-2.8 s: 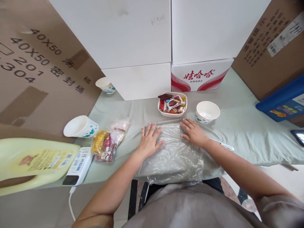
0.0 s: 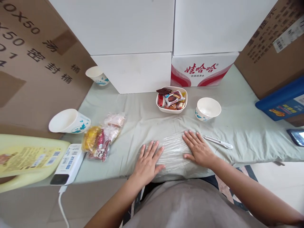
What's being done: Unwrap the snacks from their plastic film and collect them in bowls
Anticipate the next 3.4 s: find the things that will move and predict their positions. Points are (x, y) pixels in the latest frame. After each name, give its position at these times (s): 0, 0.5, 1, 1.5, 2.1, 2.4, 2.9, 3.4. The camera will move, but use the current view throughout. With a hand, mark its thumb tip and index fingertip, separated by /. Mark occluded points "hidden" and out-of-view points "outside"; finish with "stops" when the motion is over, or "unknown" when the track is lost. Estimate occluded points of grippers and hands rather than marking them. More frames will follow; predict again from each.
clear plastic film: (173, 153) (173, 154) (171, 149) (172, 152) (182, 165) (191, 149) (181, 152) (178, 138)
left hand: (162, 163)/(162, 146) (152, 174)/(157, 172) (146, 150)/(145, 146) (170, 160)/(168, 145) (163, 167)/(168, 163) (159, 131)/(164, 134) (171, 139)/(174, 138) (177, 152)/(181, 146)
right hand: (183, 157)/(182, 137) (193, 167)/(187, 156) (196, 144)/(194, 140) (180, 163)/(176, 146) (210, 172)/(202, 172) (227, 164)/(218, 162) (197, 177)/(190, 180) (175, 130)/(172, 127)

